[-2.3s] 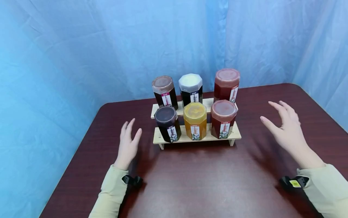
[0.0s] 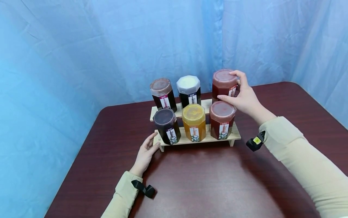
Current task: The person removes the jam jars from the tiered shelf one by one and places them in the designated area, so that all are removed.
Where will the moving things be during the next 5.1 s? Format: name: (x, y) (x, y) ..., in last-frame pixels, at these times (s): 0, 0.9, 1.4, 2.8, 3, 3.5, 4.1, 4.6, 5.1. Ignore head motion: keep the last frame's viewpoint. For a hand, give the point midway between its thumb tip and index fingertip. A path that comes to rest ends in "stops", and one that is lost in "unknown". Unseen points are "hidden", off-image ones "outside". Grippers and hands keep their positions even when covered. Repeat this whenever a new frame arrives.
red jam jar with pink lid: (225, 87) (243, 91) (259, 98) (281, 114) (285, 113) (292, 109) (294, 106) (295, 104) (295, 103)
right hand: (227, 85) (246, 89) (267, 92) (283, 105) (287, 104) (296, 102) (298, 100) (300, 97) (300, 97)

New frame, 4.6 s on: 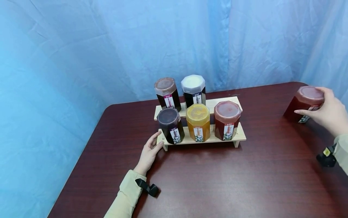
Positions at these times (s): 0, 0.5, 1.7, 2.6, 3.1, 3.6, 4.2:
right hand: (309, 98) (309, 98) (310, 105) (275, 100) (253, 88) (233, 80) (211, 82)

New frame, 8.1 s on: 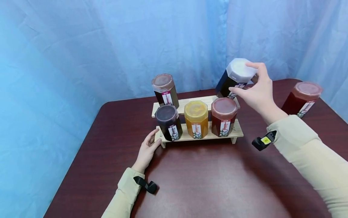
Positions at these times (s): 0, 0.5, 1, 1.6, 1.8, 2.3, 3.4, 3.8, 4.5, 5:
dark jam jar with white lid: (235, 79) (256, 86) (262, 99) (266, 111) (267, 111) (268, 111) (269, 107) (270, 105) (273, 103) (275, 102)
right hand: (239, 76) (260, 81) (266, 93) (271, 105) (271, 107) (272, 106) (273, 102) (274, 99) (277, 98) (279, 97)

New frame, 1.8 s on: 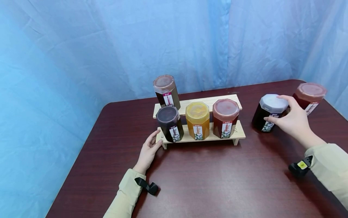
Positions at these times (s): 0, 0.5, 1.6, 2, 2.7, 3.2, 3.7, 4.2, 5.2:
dark jam jar with white lid: (270, 113) (271, 112) (272, 109) (273, 106) (276, 104) (277, 103) stops
right hand: (274, 108) (274, 107) (276, 103) (277, 100) (280, 99) (282, 98) stops

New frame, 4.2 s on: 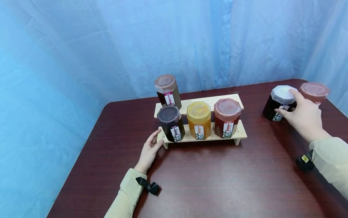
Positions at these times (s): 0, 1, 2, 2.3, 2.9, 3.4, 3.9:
right hand: (285, 99) (286, 99) (273, 108) (267, 105) (243, 89) (215, 84) (193, 84)

